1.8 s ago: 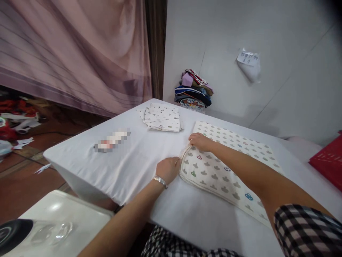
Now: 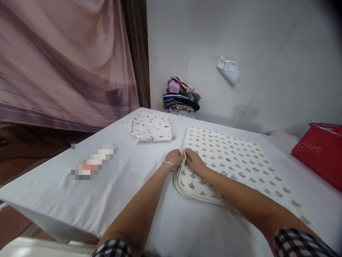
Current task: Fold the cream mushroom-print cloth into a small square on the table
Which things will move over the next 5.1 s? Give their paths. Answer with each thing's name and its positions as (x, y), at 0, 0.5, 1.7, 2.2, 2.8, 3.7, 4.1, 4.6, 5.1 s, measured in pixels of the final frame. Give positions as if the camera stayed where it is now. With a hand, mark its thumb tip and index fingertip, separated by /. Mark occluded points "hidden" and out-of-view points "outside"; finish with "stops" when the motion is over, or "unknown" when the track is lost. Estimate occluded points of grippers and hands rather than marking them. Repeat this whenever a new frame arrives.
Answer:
left hand: (182, 156)/(181, 158) (180, 155)/(179, 154) (179, 155)/(183, 152) (178, 156)/(182, 151) (179, 156)/(182, 150) (179, 157)/(180, 151) (180, 157)/(182, 151) (180, 157)/(180, 150) (182, 156)/(185, 148)
right hand: (188, 159)/(182, 153) (185, 163)/(180, 154) (217, 154)/(218, 148) (202, 142)/(204, 138) (190, 132)/(193, 129) (187, 137)/(184, 134) (189, 143)/(185, 144) (188, 144)/(186, 146) (186, 145)/(183, 147)

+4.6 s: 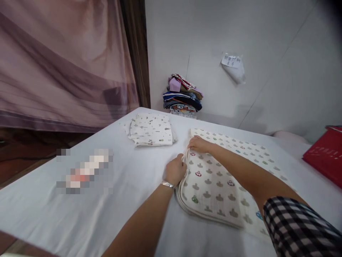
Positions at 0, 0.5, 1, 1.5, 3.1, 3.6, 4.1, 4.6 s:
cream mushroom-print cloth: (227, 164) (228, 165) (227, 164) (227, 164) (228, 169) (232, 169) stops
left hand: (182, 163)/(182, 155) (184, 163)/(187, 154) (183, 163)/(188, 160) (187, 161)/(188, 163) (185, 160)/(185, 156) (187, 159)/(182, 155) unknown
right hand: (191, 148)/(188, 151) (188, 149)/(185, 151) (190, 150)/(185, 150) (189, 149)/(183, 149) (249, 192)/(246, 180) outside/(332, 236) outside/(336, 250) outside

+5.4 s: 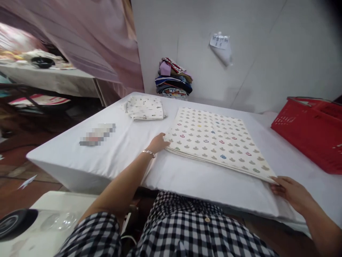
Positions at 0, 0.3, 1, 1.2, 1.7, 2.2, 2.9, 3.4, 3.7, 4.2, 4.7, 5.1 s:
left hand: (170, 143)/(165, 135) (170, 142)/(164, 133) (179, 156)/(181, 155) (191, 160)/(193, 157) (195, 154)/(197, 154) (202, 156)/(206, 156) (203, 159)/(202, 162) (199, 159)/(200, 161) (176, 150)/(180, 150) (167, 148)/(167, 152) (165, 148)/(168, 148) (163, 150)/(168, 149)

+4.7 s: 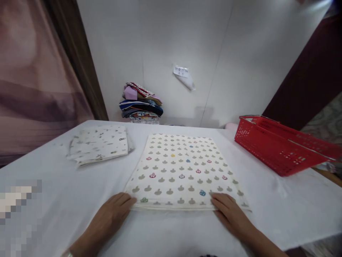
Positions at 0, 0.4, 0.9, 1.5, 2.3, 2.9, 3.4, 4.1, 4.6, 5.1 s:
left hand: (130, 206)/(136, 203) (128, 208)/(136, 203) (152, 184)/(150, 170) (147, 188)/(148, 172) (146, 189)/(148, 171) unknown
right hand: (218, 211)/(211, 201) (240, 212)/(234, 201) (215, 172)/(212, 166) (182, 143)/(182, 139) (170, 140)/(171, 137) (193, 140)/(195, 137) (205, 145)/(207, 144) (239, 196)/(238, 187) (250, 210)/(241, 198) (247, 210)/(236, 201)

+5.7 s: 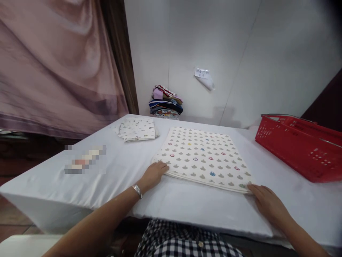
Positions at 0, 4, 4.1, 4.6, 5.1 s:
left hand: (163, 170)/(169, 170) (175, 130)/(173, 132) (173, 129)/(172, 131) (173, 131)/(171, 134) (174, 133)/(172, 133)
right hand: (259, 197)/(247, 188) (230, 140)/(231, 139) (230, 138)/(231, 137) (229, 139)/(229, 137) (228, 140)/(228, 136)

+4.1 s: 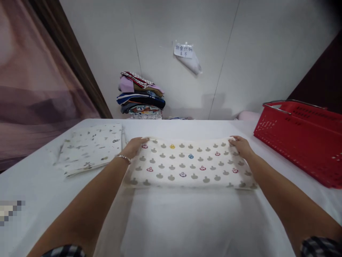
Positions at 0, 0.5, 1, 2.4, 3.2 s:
left hand: (150, 140)/(150, 142) (151, 142)/(149, 146) (152, 144)/(151, 142) (181, 148)/(179, 140) (152, 159)/(150, 151)
right hand: (228, 141)/(228, 138) (226, 140)/(226, 138) (226, 142)/(224, 137) (195, 149)/(194, 142) (231, 161)/(229, 155)

